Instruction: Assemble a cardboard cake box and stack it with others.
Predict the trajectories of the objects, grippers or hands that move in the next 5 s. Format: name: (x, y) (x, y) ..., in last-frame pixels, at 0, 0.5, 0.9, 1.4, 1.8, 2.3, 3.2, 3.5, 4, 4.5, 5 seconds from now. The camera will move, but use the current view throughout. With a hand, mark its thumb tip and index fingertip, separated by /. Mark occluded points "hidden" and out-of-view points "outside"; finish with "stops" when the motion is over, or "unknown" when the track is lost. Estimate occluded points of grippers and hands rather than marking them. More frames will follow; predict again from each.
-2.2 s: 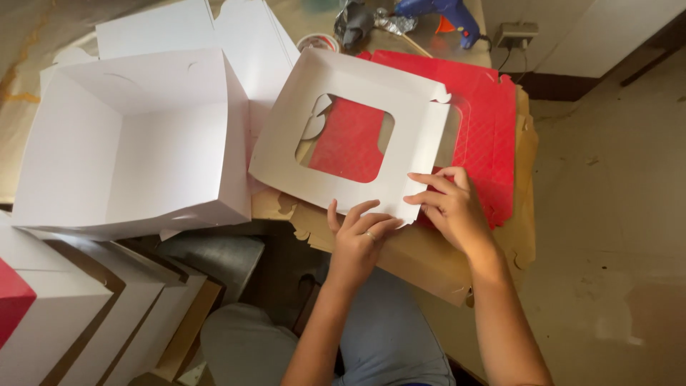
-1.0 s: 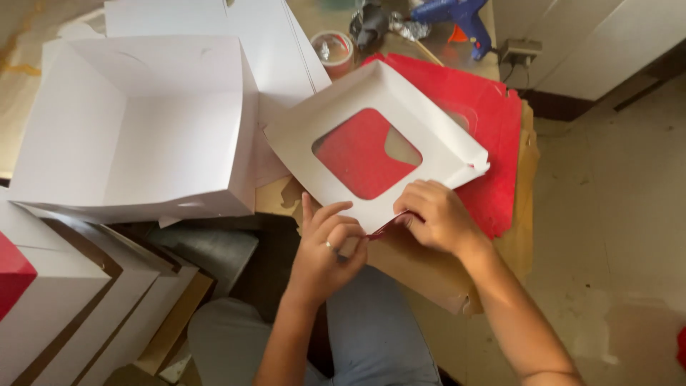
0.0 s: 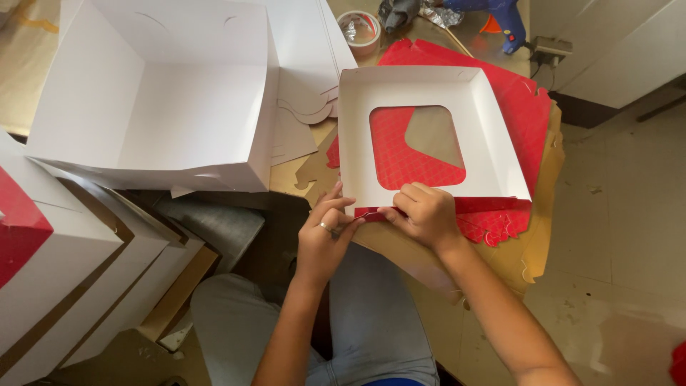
red box lid with window: (424, 144) (424, 142) (415, 133) (413, 134) (416, 142) (428, 143) (422, 139) (422, 140) (413, 140) stops
left hand: (361, 218)/(346, 224) (357, 223)/(347, 224) (355, 216)/(346, 218) (364, 222)/(356, 217) (367, 234)/(363, 215) (363, 227)/(368, 198) (356, 216)/(355, 208) (347, 209)/(347, 201) (353, 219)/(350, 213) (357, 220)/(366, 202) (349, 217)/(341, 212)
right hand: (379, 208)/(402, 209) (378, 212)/(403, 213) (386, 215)/(393, 208) (386, 216)/(391, 213) (382, 221)/(393, 217) (366, 214)/(382, 217) (372, 215)/(378, 211) (370, 215)/(378, 208) (369, 215)/(371, 212) (373, 217)/(376, 213) (367, 216)/(367, 207)

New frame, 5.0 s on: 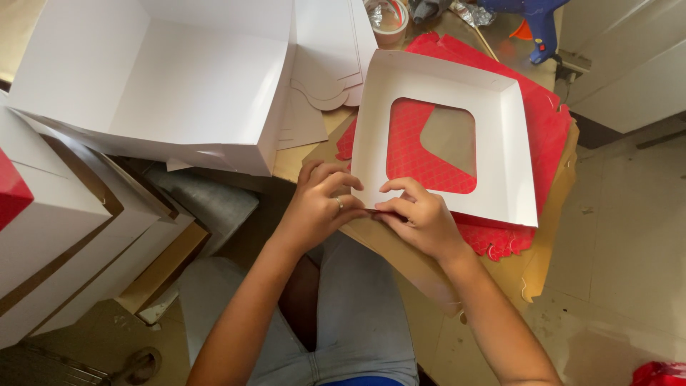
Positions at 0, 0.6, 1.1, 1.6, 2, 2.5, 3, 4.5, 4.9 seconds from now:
red box lid with window: (439, 142) (427, 151) (412, 150) (402, 126) (397, 122) (396, 122) (392, 121) (401, 126) (396, 120)
left hand: (362, 215)/(354, 208) (358, 202)/(369, 184) (435, 257)/(429, 247) (407, 228)/(403, 224) (410, 223)/(404, 219) (413, 216)/(413, 212) (411, 203)/(413, 186) (333, 200)/(347, 184) (362, 195)/(306, 148)
right hand: (380, 216)/(382, 207) (484, 228)/(486, 214) (470, 251)/(477, 218) (432, 243)/(436, 240) (440, 232)/(440, 235) (428, 229)/(435, 227) (426, 223)/(436, 215) (550, 191)/(558, 174) (481, 185)/(490, 162)

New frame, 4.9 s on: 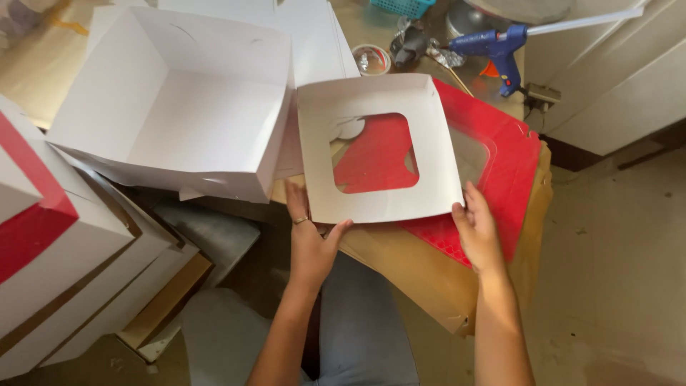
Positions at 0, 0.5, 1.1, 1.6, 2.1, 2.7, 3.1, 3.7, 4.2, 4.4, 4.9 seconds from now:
red box lid with window: (377, 150) (492, 119) (486, 114) (406, 169) (399, 153) (370, 161) (372, 179) (349, 159) (324, 137) (324, 137) (314, 143)
white cardboard box base: (182, 109) (182, 109) (386, 164) (400, 176) (399, 166) (370, 171) (371, 187) (350, 170) (324, 152) (324, 152) (314, 155)
left hand: (349, 219)/(295, 179) (256, 189)/(212, 153) (362, 284)/(346, 267) (342, 260)/(328, 205) (326, 261)/(285, 189) (268, 212)/(260, 185) (273, 225)/(218, 200) (315, 277)/(284, 196) (315, 244)/(295, 212) (400, 259)/(398, 215) (347, 259)/(340, 242)
right hand: (461, 205)/(468, 184) (529, 203)/(541, 180) (475, 221)/(536, 204) (354, 277)/(356, 257) (355, 261)/(337, 241) (482, 197)/(510, 165) (509, 143)/(474, 123) (475, 202)/(477, 179) (463, 188)/(450, 174) (459, 131)/(443, 120) (445, 121)/(415, 116)

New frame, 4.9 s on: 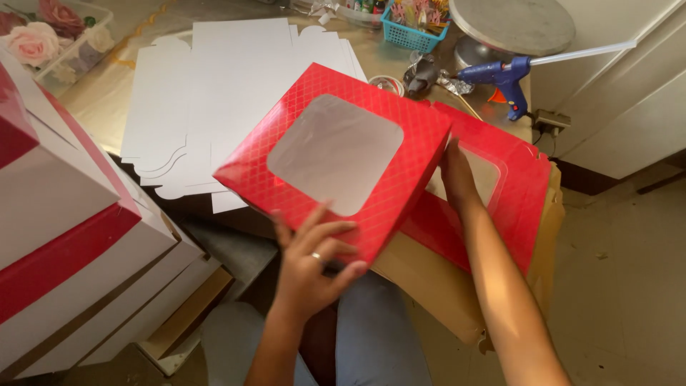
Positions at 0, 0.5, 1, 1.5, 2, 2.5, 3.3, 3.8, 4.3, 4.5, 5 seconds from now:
red box lid with window: (334, 161) (325, 173) (322, 172) (322, 170) (314, 177) (349, 180) (338, 173) (340, 166) (342, 170) (338, 168) (320, 162)
white cardboard box base: (334, 172) (324, 185) (322, 185) (322, 183) (314, 187) (347, 188) (338, 180) (338, 177) (341, 184) (337, 180) (321, 180)
left hand: (366, 270)/(360, 253) (373, 251)/(373, 208) (355, 250)/(367, 210) (351, 255)/(359, 214) (355, 265)/(363, 223) (341, 278)/(365, 238) (373, 249)/(372, 221) (429, 385)/(438, 369) (497, 351)/(461, 378) (459, 307)/(432, 245) (324, 237)/(343, 212)
right hand: (457, 138)/(428, 134) (436, 190)/(426, 184) (431, 195)/(422, 180) (430, 205)/(423, 187) (416, 207)/(415, 188) (458, 193)/(416, 178) (423, 214)/(403, 179) (449, 196)/(419, 174) (454, 190)/(417, 176) (453, 188)/(416, 175) (451, 184)/(412, 173)

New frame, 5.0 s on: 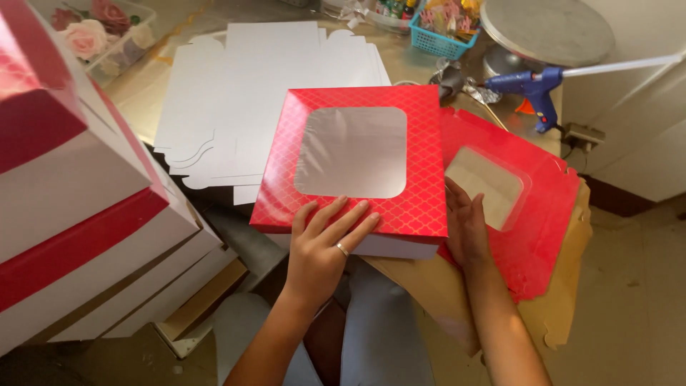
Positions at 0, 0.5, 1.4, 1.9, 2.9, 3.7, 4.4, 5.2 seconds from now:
red box lid with window: (354, 159) (385, 174) (399, 144) outside hidden (354, 62) (372, 170) (372, 170)
white cardboard box base: (354, 177) (387, 186) (404, 170) (9, 130) outside (351, 118) (378, 202) (378, 202)
red and white cake box with crinkled window: (51, 134) (51, 134) (51, 134) (51, 134) (51, 134) (51, 134) outside (58, 79)
left hand: (353, 232)/(372, 209) (370, 277)/(397, 244) (294, 216)/(261, 174) outside outside (279, 167)/(268, 97) outside outside
right hand: (482, 191)/(441, 178) (485, 186)/(455, 177) (403, 133)/(362, 126) outside outside (480, 94)/(446, 70) (262, 123)/(262, 96) (125, 62)/(193, 41)

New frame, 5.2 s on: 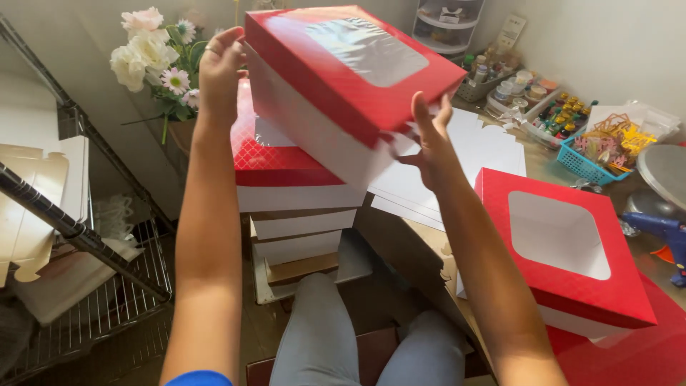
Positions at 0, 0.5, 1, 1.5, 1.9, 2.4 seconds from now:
red and white cake box with crinkled window: (348, 88) (316, 112) (327, 117) (320, 124) (319, 123) (314, 112)
left hand: (231, 44)/(240, 32) (234, 136)/(208, 90) (236, 155)/(227, 120) (238, 157)/(234, 122) (238, 159)/(233, 124) (216, 152)/(220, 127)
right hand: (430, 94)/(443, 95) (414, 87)/(406, 68) (272, 165)/(237, 92) (265, 154)/(237, 111) (255, 156)/(230, 108) (244, 155)/(215, 122)

